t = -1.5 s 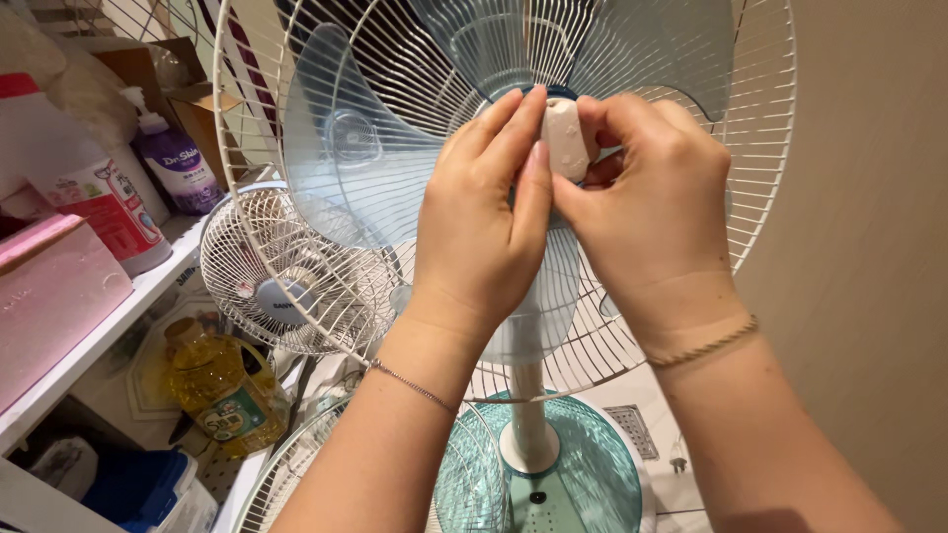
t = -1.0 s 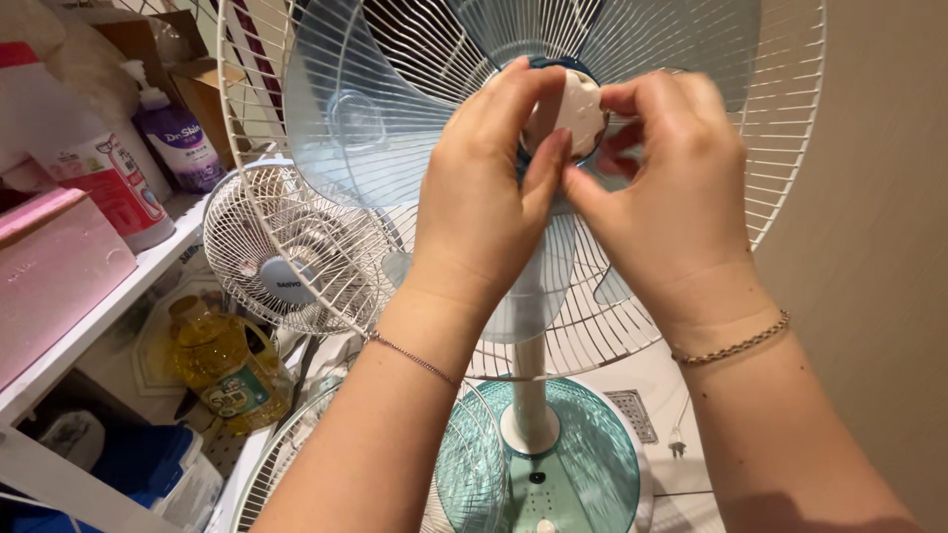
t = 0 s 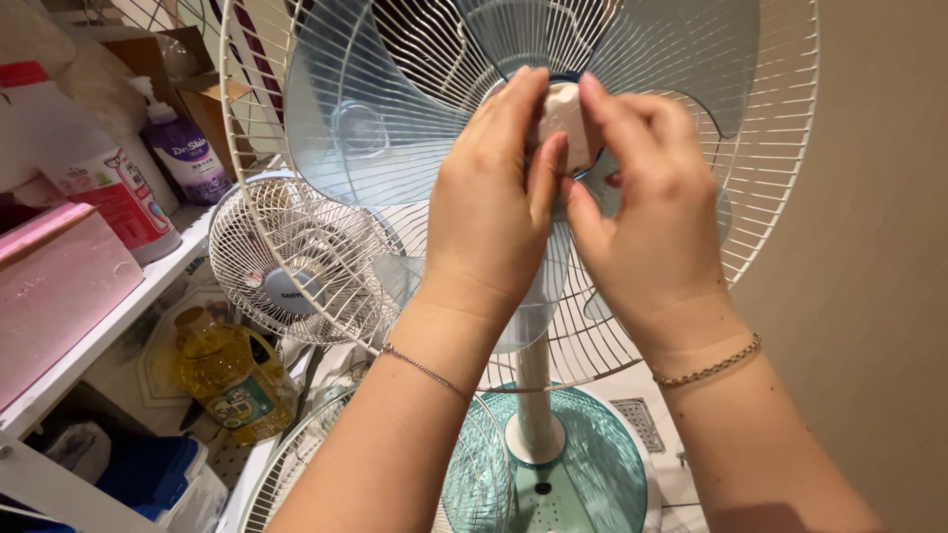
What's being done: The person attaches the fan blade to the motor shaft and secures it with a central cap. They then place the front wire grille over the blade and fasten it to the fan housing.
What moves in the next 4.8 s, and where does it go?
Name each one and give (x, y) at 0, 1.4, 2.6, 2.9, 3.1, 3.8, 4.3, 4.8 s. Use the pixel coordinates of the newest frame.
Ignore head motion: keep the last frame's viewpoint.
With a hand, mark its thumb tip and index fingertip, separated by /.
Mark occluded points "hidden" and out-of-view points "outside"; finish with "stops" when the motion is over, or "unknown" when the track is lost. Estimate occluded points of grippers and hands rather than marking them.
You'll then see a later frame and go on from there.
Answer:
left hand: (559, 134)/(545, 72) (548, 190)/(528, 39) (545, 185)/(544, 83) (545, 184)/(553, 74) (548, 186)/(545, 71) (555, 195)/(554, 65) (558, 195)/(547, 81) (560, 198)/(549, 83)
right hand: (562, 176)/(586, 82) (562, 193)/(541, 156) (554, 166)/(583, 90) (545, 166)/(603, 65) (556, 170)/(634, 32) (594, 144)/(665, 38) (592, 139)/(659, 36) (634, 127)/(694, 40)

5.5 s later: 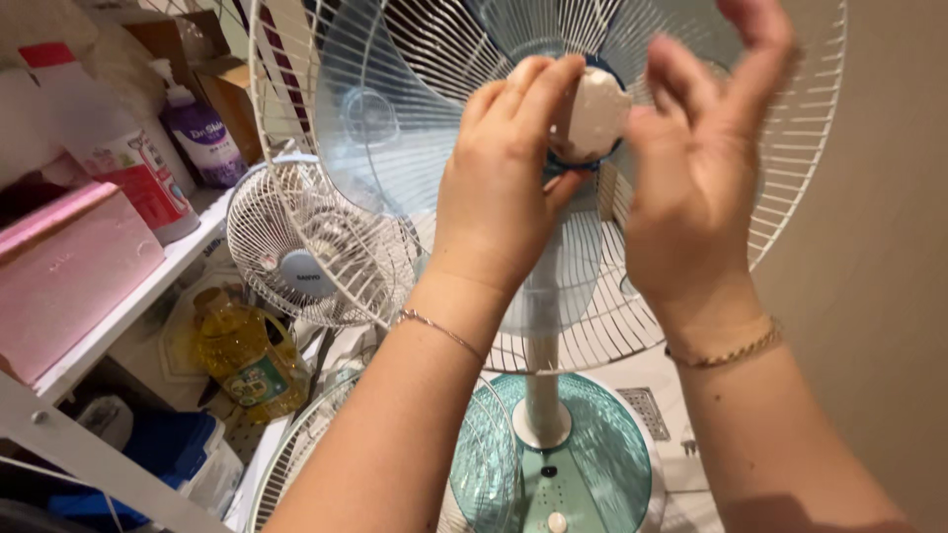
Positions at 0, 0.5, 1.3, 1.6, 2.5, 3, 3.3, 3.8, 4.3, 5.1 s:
left hand: (580, 182)/(574, 61) (580, 179)/(566, 66) (568, 174)/(558, 68) (575, 167)/(551, 49) (584, 168)/(561, 57) (574, 173)/(562, 76) (568, 184)/(558, 55) (556, 167)/(566, 58) (543, 170)/(565, 63) (540, 171)/(567, 77)
right hand: (637, 123)/(717, 20) (614, 124)/(662, 30) (571, 152)/(598, 60) (572, 159)/(602, 64) (694, 71)/(700, 8) (598, 150)/(611, 69) (582, 151)/(604, 70) (582, 162)/(604, 59) (576, 158)/(628, 75) (577, 162)/(607, 81)

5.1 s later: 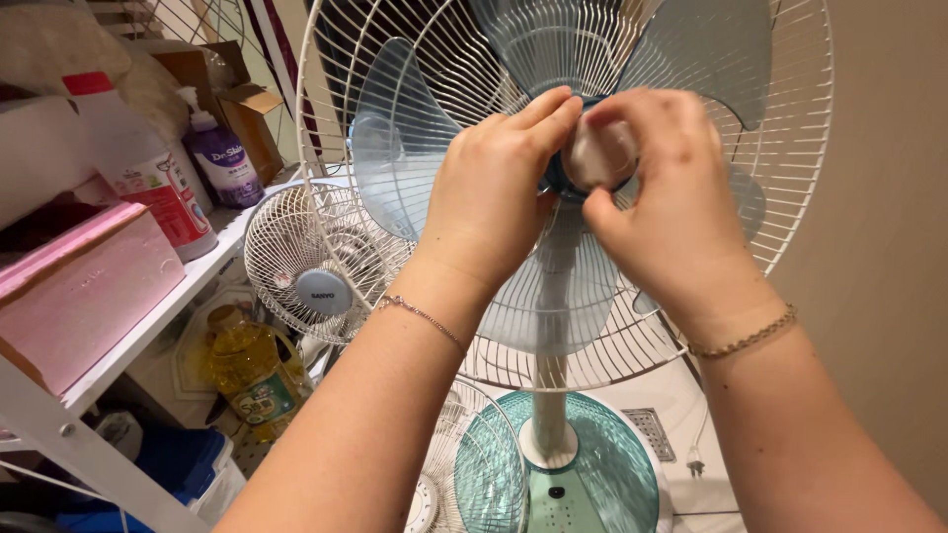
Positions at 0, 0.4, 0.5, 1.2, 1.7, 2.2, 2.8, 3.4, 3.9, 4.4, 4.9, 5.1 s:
right hand: (583, 186)/(611, 112) (581, 186)/(609, 107) (577, 179)/(623, 103) (595, 188)/(613, 114) (587, 187)/(616, 113) (599, 186)/(604, 114) (597, 191)/(595, 119) (631, 169)/(691, 85) (629, 189)/(656, 97) (604, 204)/(636, 160) (588, 224)/(637, 161) (590, 222)/(640, 160)

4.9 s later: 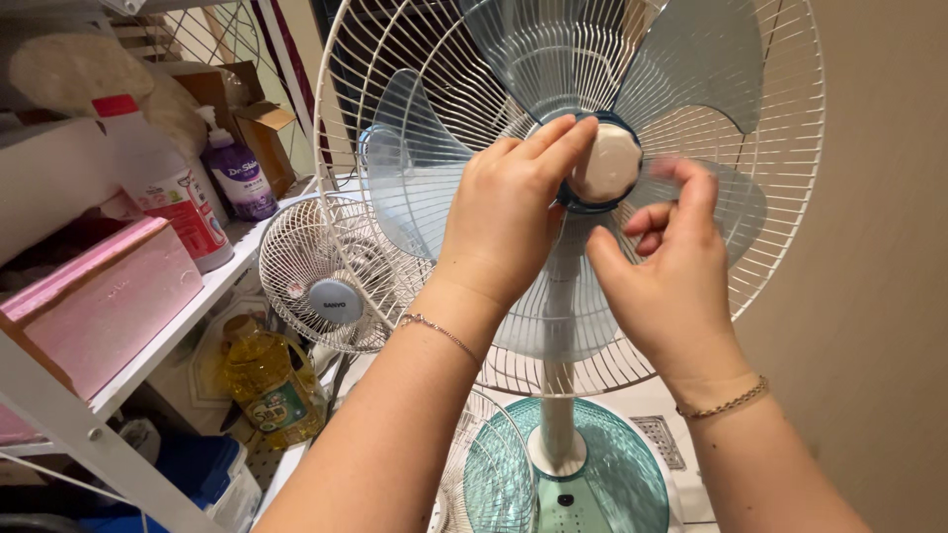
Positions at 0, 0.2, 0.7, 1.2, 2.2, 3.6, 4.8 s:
left hand: (554, 201)/(590, 117) (554, 201)/(589, 117) (552, 203)/(591, 120) (554, 210)/(597, 114) (553, 186)/(581, 113) (558, 179)/(589, 112) (554, 188)/(585, 105)
right hand: (594, 236)/(640, 176) (595, 235)/(644, 174) (593, 232)/(645, 174) (597, 224)/(633, 191) (596, 212)/(650, 145) (595, 216)/(643, 149) (598, 213)/(640, 155)

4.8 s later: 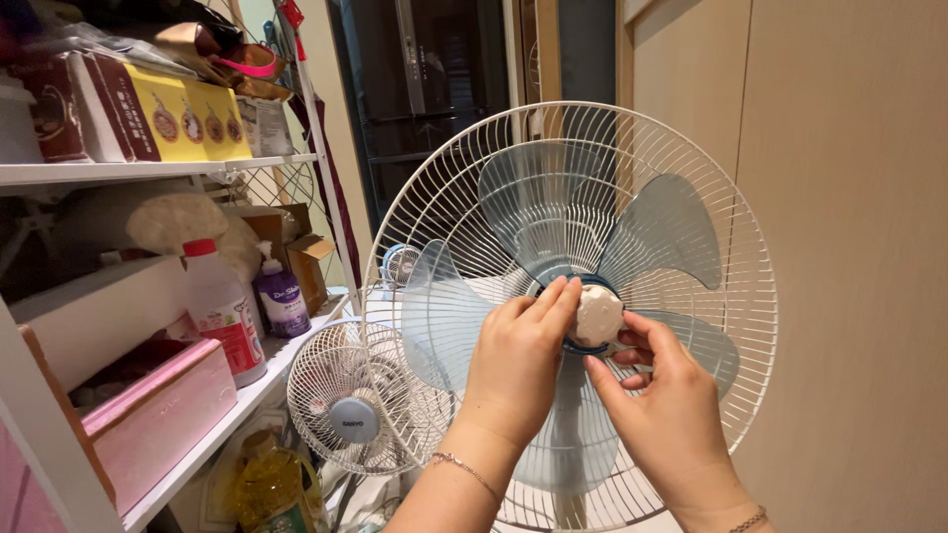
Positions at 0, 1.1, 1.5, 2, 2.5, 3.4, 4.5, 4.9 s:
left hand: (554, 340)/(573, 280) (562, 339)/(584, 285) (554, 337)/(570, 265) (568, 338)/(582, 282) (547, 340)/(556, 260) (562, 336)/(576, 287) (556, 334)/(566, 273) (552, 334)/(566, 280)
right hand: (591, 361)/(622, 314) (597, 363)/(626, 301) (589, 365)/(615, 298) (591, 353)/(615, 285) (613, 341)/(575, 292) (591, 354)/(596, 290) (576, 347)/(602, 300) (577, 349)/(584, 290)

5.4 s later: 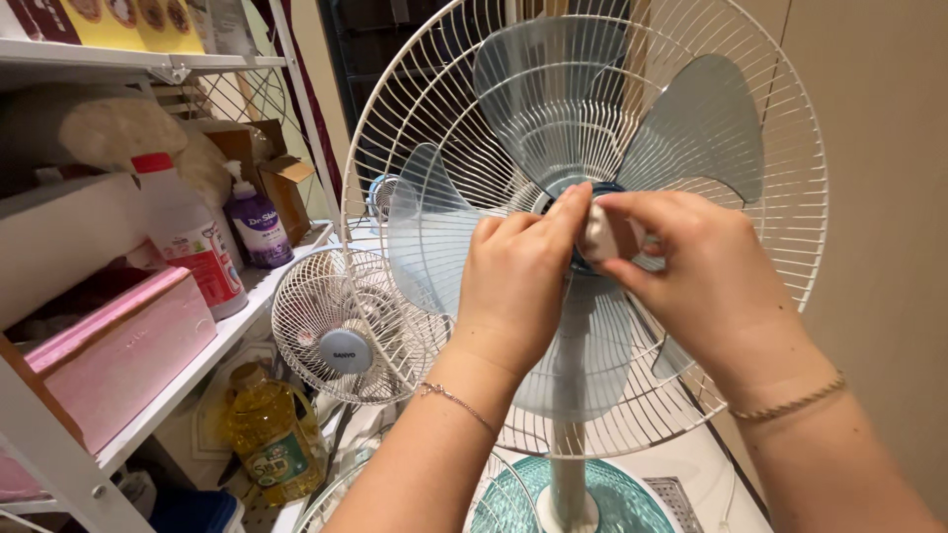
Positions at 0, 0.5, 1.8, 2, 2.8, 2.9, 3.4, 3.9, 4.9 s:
left hand: (562, 251)/(583, 187) (564, 251)/(594, 194) (514, 257)/(536, 168) (518, 262)/(536, 171) (521, 265)/(544, 172) (523, 264)/(543, 171) (528, 263)/(574, 181) (530, 266)/(573, 185) (518, 269)/(569, 187)
right hand: (595, 259)/(610, 203) (583, 245)/(644, 236) (622, 270)/(568, 235) (625, 262)/(570, 239) (602, 270)/(577, 221) (601, 287)/(575, 215) (616, 274)/(580, 212) (603, 277)/(578, 226) (581, 267)/(591, 211)

